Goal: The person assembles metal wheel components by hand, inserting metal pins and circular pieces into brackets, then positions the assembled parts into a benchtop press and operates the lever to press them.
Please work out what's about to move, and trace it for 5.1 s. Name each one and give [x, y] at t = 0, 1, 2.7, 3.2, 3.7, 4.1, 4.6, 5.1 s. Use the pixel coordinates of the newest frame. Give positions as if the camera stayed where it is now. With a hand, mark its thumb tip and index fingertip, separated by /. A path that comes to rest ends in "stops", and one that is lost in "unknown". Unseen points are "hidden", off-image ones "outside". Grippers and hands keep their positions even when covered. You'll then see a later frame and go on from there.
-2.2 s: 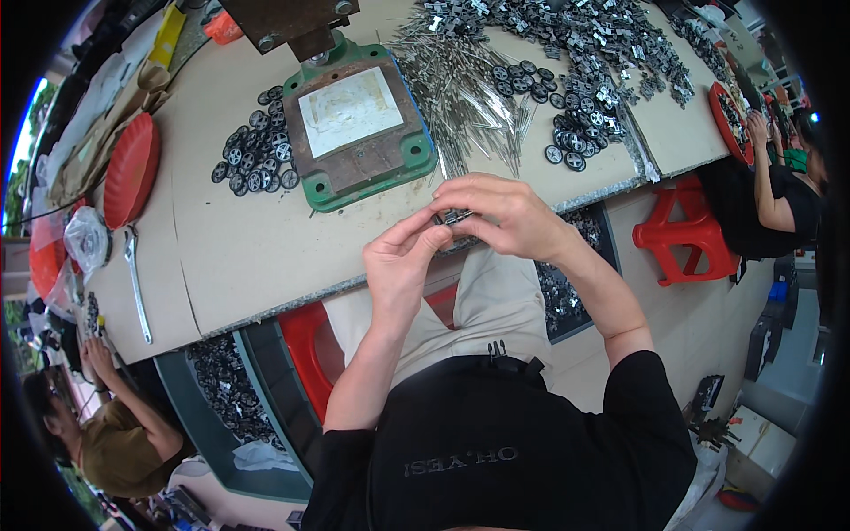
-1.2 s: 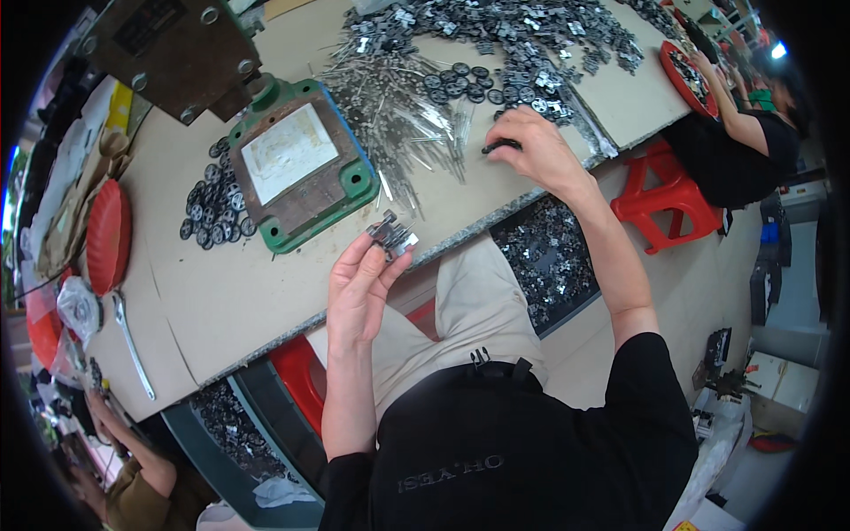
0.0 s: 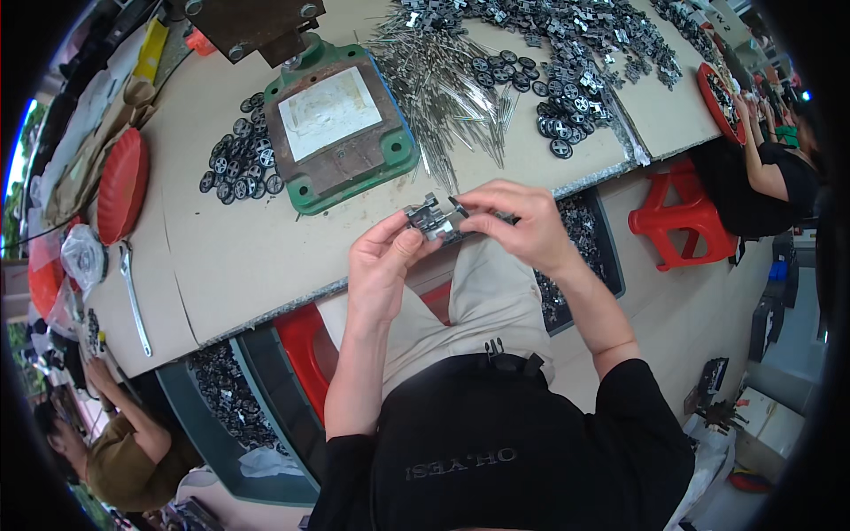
grey metal bracket: [432, 219] [425, 211] [322, 92] [312, 103] [185, 355] hidden hidden hidden
black spoked wheel: [458, 207] [453, 198] [328, 79] [316, 91] [185, 350] hidden hidden hidden
black wheel with axle pin: [416, 227] [410, 221] [336, 99] [323, 109] [185, 361] hidden hidden hidden
black spoked wheel: hidden hidden hidden hidden hidden hidden [285, 218] [380, 218]
left hand: [412, 231]/[420, 208] [411, 225]/[415, 203] [318, 106]/[300, 95] [323, 101]/[307, 89] [198, 362]/[183, 355] [227, 228]/[211, 206] [296, 224]/[282, 197] [394, 232]/[383, 196]
right hand: [473, 215]/[465, 183] [453, 221]/[445, 217] unknown

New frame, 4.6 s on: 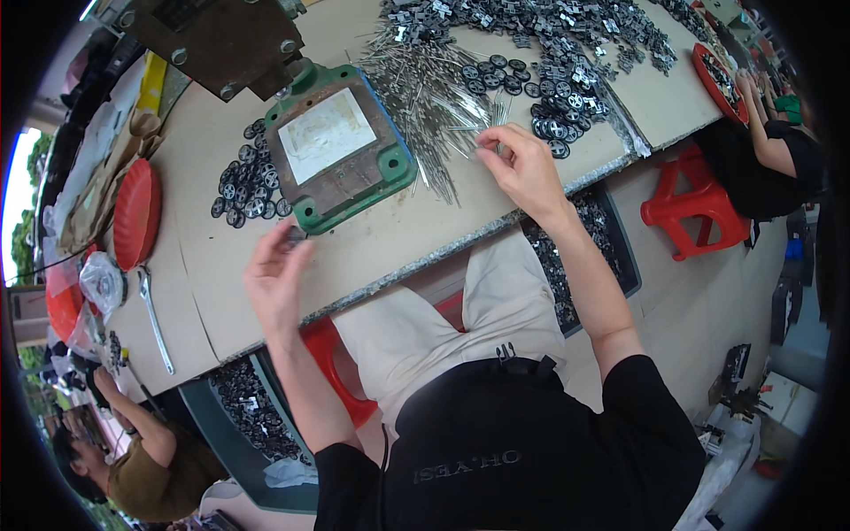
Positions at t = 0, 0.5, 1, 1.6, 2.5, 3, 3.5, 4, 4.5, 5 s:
black spoked wheel: [295, 238] [385, 232] [392, 233] [389, 232] [398, 235] [401, 236] [402, 231] [384, 225] [381, 225] [390, 224]
black spoked wheel: hidden hidden hidden hidden hidden hidden hidden hidden [509, 80] [495, 112]
left hand: [306, 243]/[290, 218] [399, 245]/[387, 211] [403, 245]/[389, 213] [401, 245]/[387, 213] [406, 249]/[393, 218] [407, 248]/[397, 220] [407, 241]/[394, 210] [376, 230]/[376, 200] [375, 233]/[372, 201] [391, 236]/[384, 201]
right hand: [485, 150]/[482, 140] [475, 146]/[474, 147] [470, 154]/[470, 153] [476, 155]/[477, 155] [410, 214]/[405, 210] [410, 233]/[406, 223] [420, 228]/[417, 220] [490, 139]/[488, 133] [515, 89]/[505, 68] [501, 124]/[485, 95]

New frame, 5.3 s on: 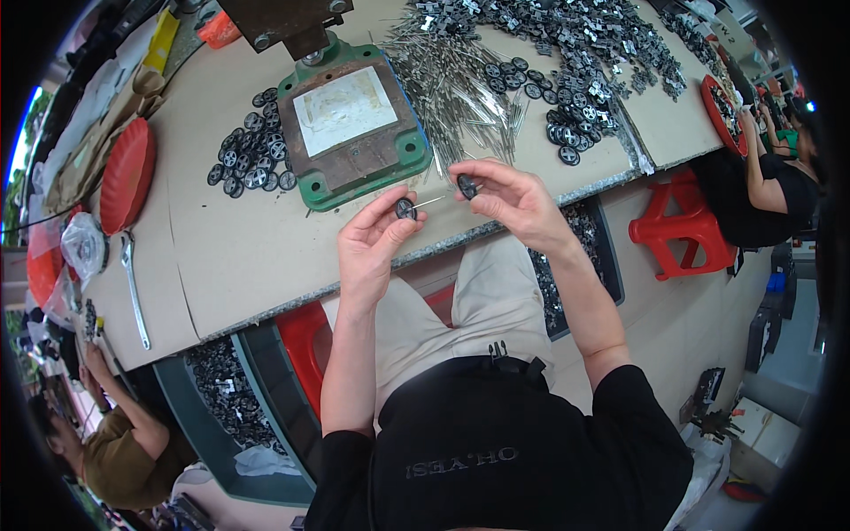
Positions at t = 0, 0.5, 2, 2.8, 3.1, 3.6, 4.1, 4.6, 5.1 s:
black spoked wheel: [405, 208] [405, 211] [411, 218] [416, 221] [420, 223] [430, 235] [428, 231] [434, 236] [433, 229]
thin metal pin: [428, 202] [424, 204] [429, 206] [438, 211] [443, 213] [447, 218] [448, 220] [451, 219] [456, 214]
black spoked wheel: [466, 186] [513, 139] [530, 113] stops
grey metal bracket: hidden hidden [484, 160] [465, 187] [469, 189] [470, 193] [468, 196] [469, 197] [447, 212]
left hand: [408, 221]/[402, 187] [410, 222]/[402, 188] [409, 225]/[407, 195] [420, 232]/[414, 204] [426, 235]/[418, 206] [425, 237]/[427, 213] [426, 237]/[418, 210] [429, 236]/[432, 217] [434, 237]/[421, 209]
right hand: [474, 201]/[455, 170] [508, 158]/[510, 132] [500, 169]/[495, 147] [475, 201]/[473, 171] [475, 203]/[476, 172] [475, 206]/[474, 176] [472, 210]/[471, 179] [475, 209]/[475, 176] [455, 225]/[453, 196]

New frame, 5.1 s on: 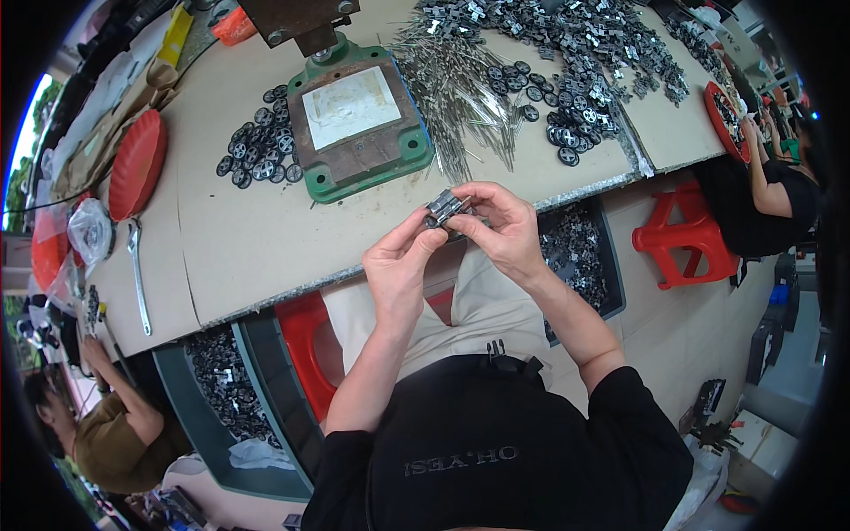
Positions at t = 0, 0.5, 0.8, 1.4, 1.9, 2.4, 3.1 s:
black spoked wheel: [529, 113] [529, 113] [529, 113] [541, 132] [478, 194] [476, 204] [470, 211]
left hand: [434, 231]/[422, 205] [413, 228]/[420, 211] [415, 225]/[421, 207] [418, 226]/[423, 206] [427, 227]/[434, 204] [430, 230]/[436, 208] [444, 231]/[438, 200]
right hand: [454, 220]/[453, 191] [517, 139]/[513, 118] [535, 113]/[524, 92] [540, 145]/[533, 123] [485, 208]/[464, 180] [483, 214]/[461, 188] [466, 223]/[463, 210]

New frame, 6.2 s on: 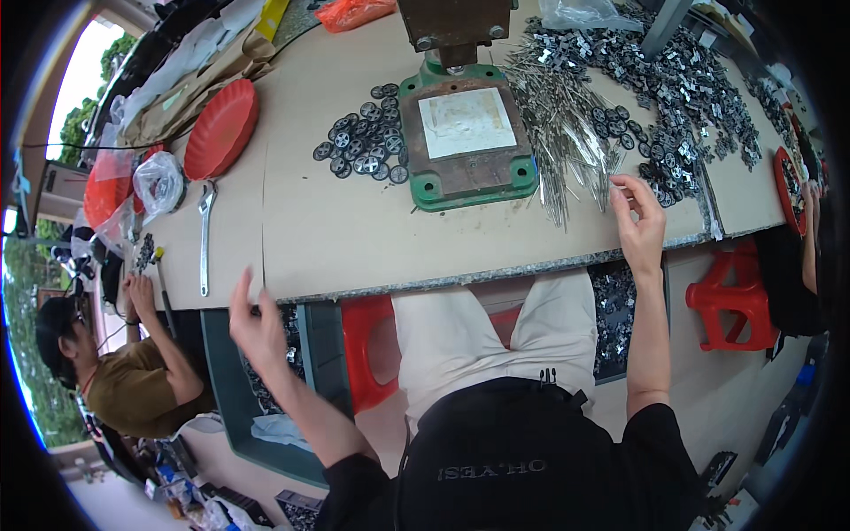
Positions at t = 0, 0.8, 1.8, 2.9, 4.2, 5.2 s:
black spoked wheel: hidden [341, 172] [511, 229] [499, 225] [518, 229] [528, 249]
thin metal pin: hidden hidden [522, 213] hidden [538, 217] [548, 239]
grey metal bracket: hidden hidden hidden [646, 98] [576, 202] [580, 242]
left hand: [265, 283]/[248, 263] [340, 176]/[332, 161] [497, 226]/[511, 201] [488, 224]/[501, 202] [511, 226]/[519, 208] [518, 240]/[533, 233]
right hand: [617, 190]/[614, 178] [578, 190]/[581, 186] [534, 211]/[533, 203] [637, 96]/[645, 99] [584, 206]/[566, 195] [600, 234]/[570, 213]

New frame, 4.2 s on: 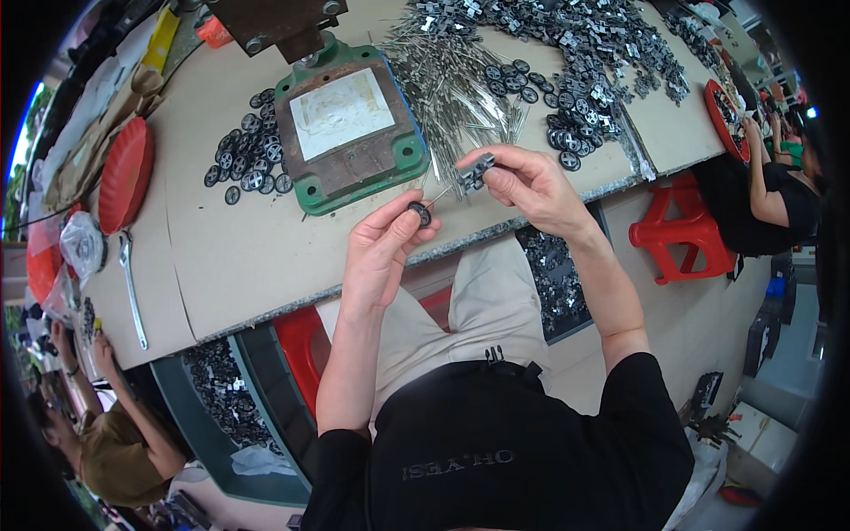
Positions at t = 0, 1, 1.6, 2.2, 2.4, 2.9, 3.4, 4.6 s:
black spoked wheel: [418, 214] [433, 233] [431, 226] [433, 221] [429, 219] [434, 222] [426, 215] [438, 218]
thin metal pin: [438, 196] [453, 218] [449, 209] [447, 209] [446, 208] [449, 211] [443, 208] [464, 203]
grey metal bracket: [475, 173] [488, 215] [466, 186] [462, 184] [460, 187] [469, 193] [461, 187] [449, 207]
left hand: [408, 213]/[417, 191] [419, 226]/[437, 214] [423, 226]/[424, 203] [429, 225]/[426, 201] [430, 226]/[423, 200] [429, 223]/[428, 201] [428, 222]/[424, 202] [437, 231]/[435, 209]
right hand: [485, 175]/[463, 167] [512, 201]/[469, 187] [477, 199]/[459, 153] [476, 192]/[456, 156] [470, 196]/[451, 163] [474, 201]/[464, 167] [472, 201]/[465, 171] [462, 219]/[453, 195]

